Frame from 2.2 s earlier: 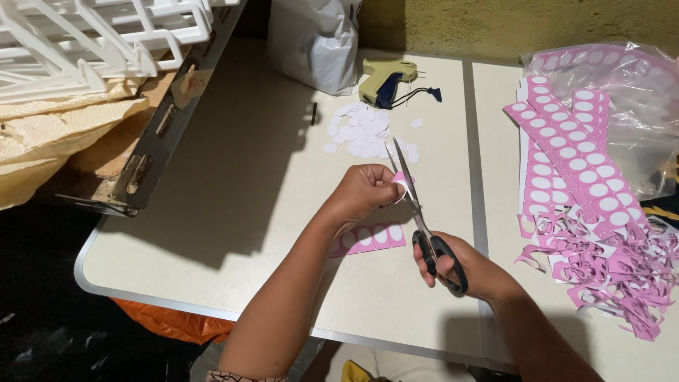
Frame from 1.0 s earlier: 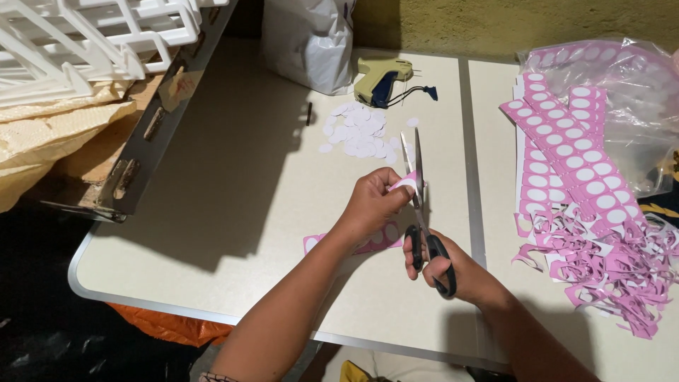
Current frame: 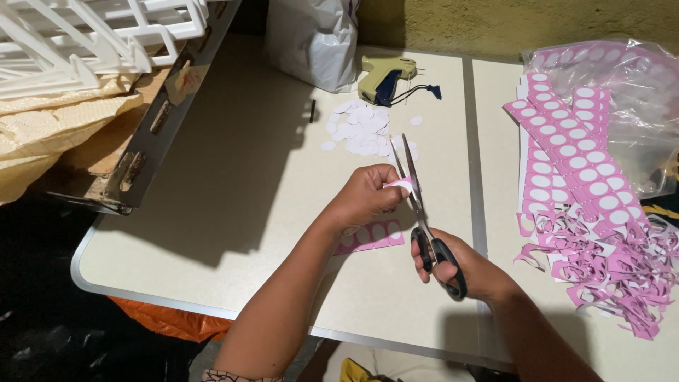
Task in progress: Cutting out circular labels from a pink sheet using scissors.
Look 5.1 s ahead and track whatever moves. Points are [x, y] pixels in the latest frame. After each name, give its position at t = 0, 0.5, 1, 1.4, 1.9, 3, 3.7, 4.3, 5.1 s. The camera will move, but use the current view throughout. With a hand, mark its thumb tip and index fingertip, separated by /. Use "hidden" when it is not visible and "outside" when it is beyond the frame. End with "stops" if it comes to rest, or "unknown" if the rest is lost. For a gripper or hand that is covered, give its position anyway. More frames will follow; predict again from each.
left hand: [405, 195]/[396, 195] [403, 195]/[394, 196] [417, 178]/[412, 186] [411, 195]/[402, 197] [407, 196]/[397, 197] [406, 186]/[399, 189] [409, 190]/[398, 195] [408, 191]/[396, 193] [398, 193]/[387, 194]
right hand: [448, 268]/[414, 256] [448, 270]/[415, 258] [441, 248]/[414, 245] [454, 262]/[412, 249] [455, 264]/[415, 255] [448, 257]/[420, 252] [458, 259]/[408, 248] [449, 263]/[410, 250] [448, 264]/[412, 257]

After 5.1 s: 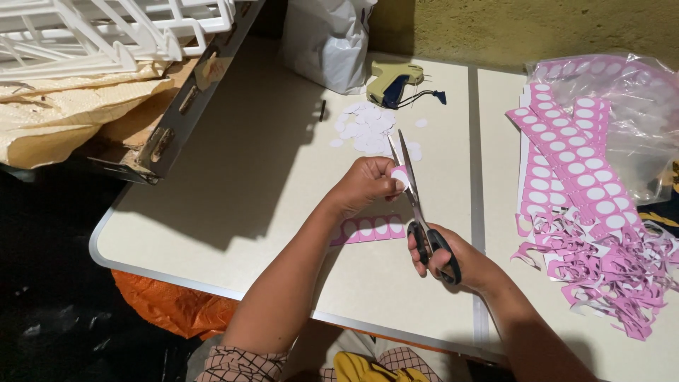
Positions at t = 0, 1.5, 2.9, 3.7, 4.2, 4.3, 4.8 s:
white oval label: [400, 176] [411, 164] [407, 180] [416, 169] [417, 177] [416, 177] [410, 180]
left hand: [402, 187]/[391, 188] [413, 171]/[406, 175] [409, 186]/[399, 187] [417, 172]/[412, 177] [418, 185]/[412, 185] [415, 186]/[410, 186] [410, 187]/[402, 188]
right hand: [447, 254]/[413, 250] [436, 248]/[414, 240] [449, 254]/[414, 249] [435, 245]/[417, 243] [453, 251]/[412, 242] stops

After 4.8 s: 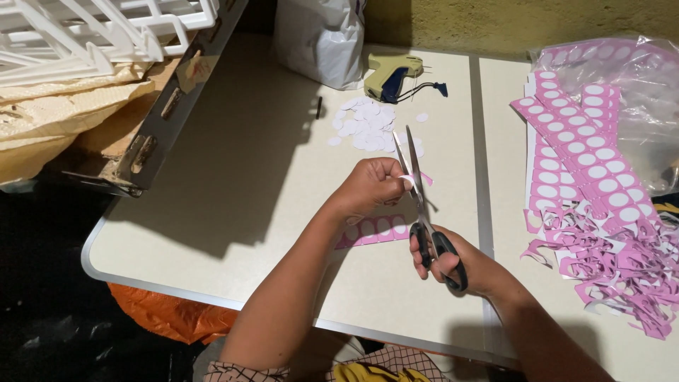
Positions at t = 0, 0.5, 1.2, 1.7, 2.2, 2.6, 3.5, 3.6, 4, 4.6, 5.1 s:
black-handled scissors: [423, 214] [423, 219] [430, 205] [429, 210] [425, 215] [421, 217] [424, 213] [423, 210] [471, 175] [461, 176] [463, 173]
white oval label: [407, 180] [403, 186] [413, 171] [409, 176] [403, 180] [398, 184] [400, 180] [401, 179] [390, 167] hidden hidden
pink border scrap: hidden hidden [436, 164] [429, 173] [422, 174] [415, 174] [414, 170] [410, 174] [396, 187] [396, 187] [402, 180]
left hand: [408, 187]/[399, 188] [404, 192]/[394, 192] [421, 176]/[413, 183] [415, 186]/[405, 188] [408, 190]/[397, 191] [401, 194]/[391, 194] [407, 190]/[396, 192] [407, 189]/[396, 191] [390, 168]/[391, 173] [366, 140]/[363, 139] [397, 184]/[393, 177]
right hand: [453, 257]/[415, 250] [452, 264]/[418, 259] [438, 254]/[420, 243] [455, 256]/[422, 250] [455, 261]/[421, 252] [455, 264]/[423, 254] [449, 253]/[425, 252] [443, 249]/[429, 249] [457, 191]/[450, 201] [444, 190]/[442, 210] [445, 179]/[441, 207]

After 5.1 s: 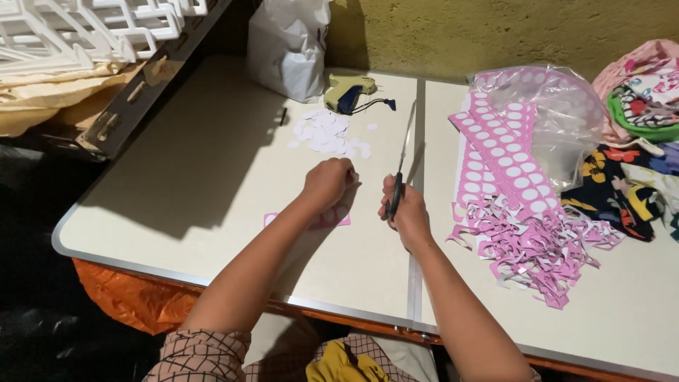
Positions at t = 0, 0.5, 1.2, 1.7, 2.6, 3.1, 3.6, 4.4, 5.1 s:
black-handled scissors: [401, 168] [406, 175] [377, 182] [373, 197] [372, 208] [371, 207] [372, 209] [373, 211] [395, 187]
short pink label strip: [317, 220] [317, 220] [329, 202] [322, 150] [331, 169] [332, 169] [334, 171] [335, 173] [278, 192]
left hand: [351, 181]/[348, 175] [503, 216]/[497, 172] [338, 218]/[326, 199] [336, 163]/[326, 148] [347, 186]/[343, 164] [348, 185]/[343, 166] [350, 187]/[344, 168] [348, 189]/[341, 169] [344, 216]/[331, 206]
right hand: [386, 173]/[384, 198] [390, 187]/[387, 201] [365, 197]/[364, 217] [377, 207]/[367, 233] [383, 224]/[368, 246] [387, 225]/[369, 245] [384, 228]/[373, 250] [380, 227]/[379, 250] [395, 199]/[388, 222]

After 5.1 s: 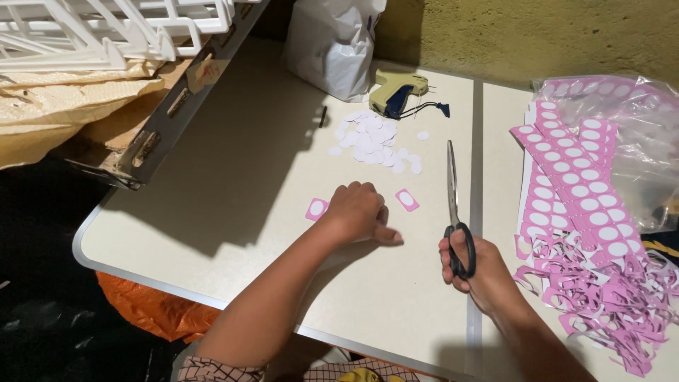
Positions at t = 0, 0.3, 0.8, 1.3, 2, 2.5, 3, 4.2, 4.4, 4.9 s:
black-handled scissors: [454, 212] [447, 213] [447, 213] [446, 216] [436, 229] stops
short pink label strip: [321, 210] [336, 213] stops
pink square with white oval label: [407, 199] [407, 199] [415, 209] [413, 192] [412, 181] [415, 187] [413, 187] [412, 184] stops
left hand: [395, 241]/[378, 228] [403, 201]/[409, 187] [409, 210]/[405, 201] [408, 192]/[412, 178] [408, 183]/[407, 188] [412, 191]/[411, 192] [412, 189]/[409, 193] [410, 187]/[408, 189] stops
right hand: [456, 228]/[442, 250] [447, 230]/[435, 252] [451, 230]/[437, 249] [443, 239]/[433, 252] [457, 264]/[414, 258] [457, 269]/[410, 265] [457, 273]/[417, 265] [452, 267]/[424, 265] [452, 268]/[425, 265] [459, 270]/[428, 266]

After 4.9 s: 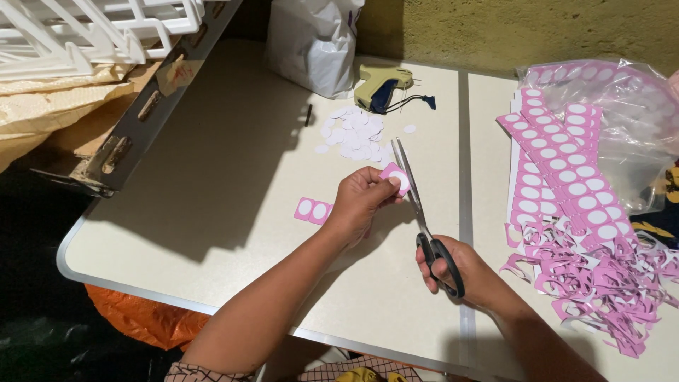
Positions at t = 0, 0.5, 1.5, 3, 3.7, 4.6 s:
pink square with white oval label: [395, 180] [393, 180] [398, 188] [400, 186] [404, 195] [396, 197]
left hand: [396, 182]/[391, 184] [394, 182]/[389, 186] [399, 191]/[390, 193] [403, 189]/[396, 196] [406, 203]/[399, 204] [400, 203]/[391, 204]
right hand: [447, 265]/[419, 262] [447, 266]/[418, 263] [448, 265]/[415, 264] [428, 262]/[413, 266] [444, 274]/[414, 269] [441, 274]/[417, 270]

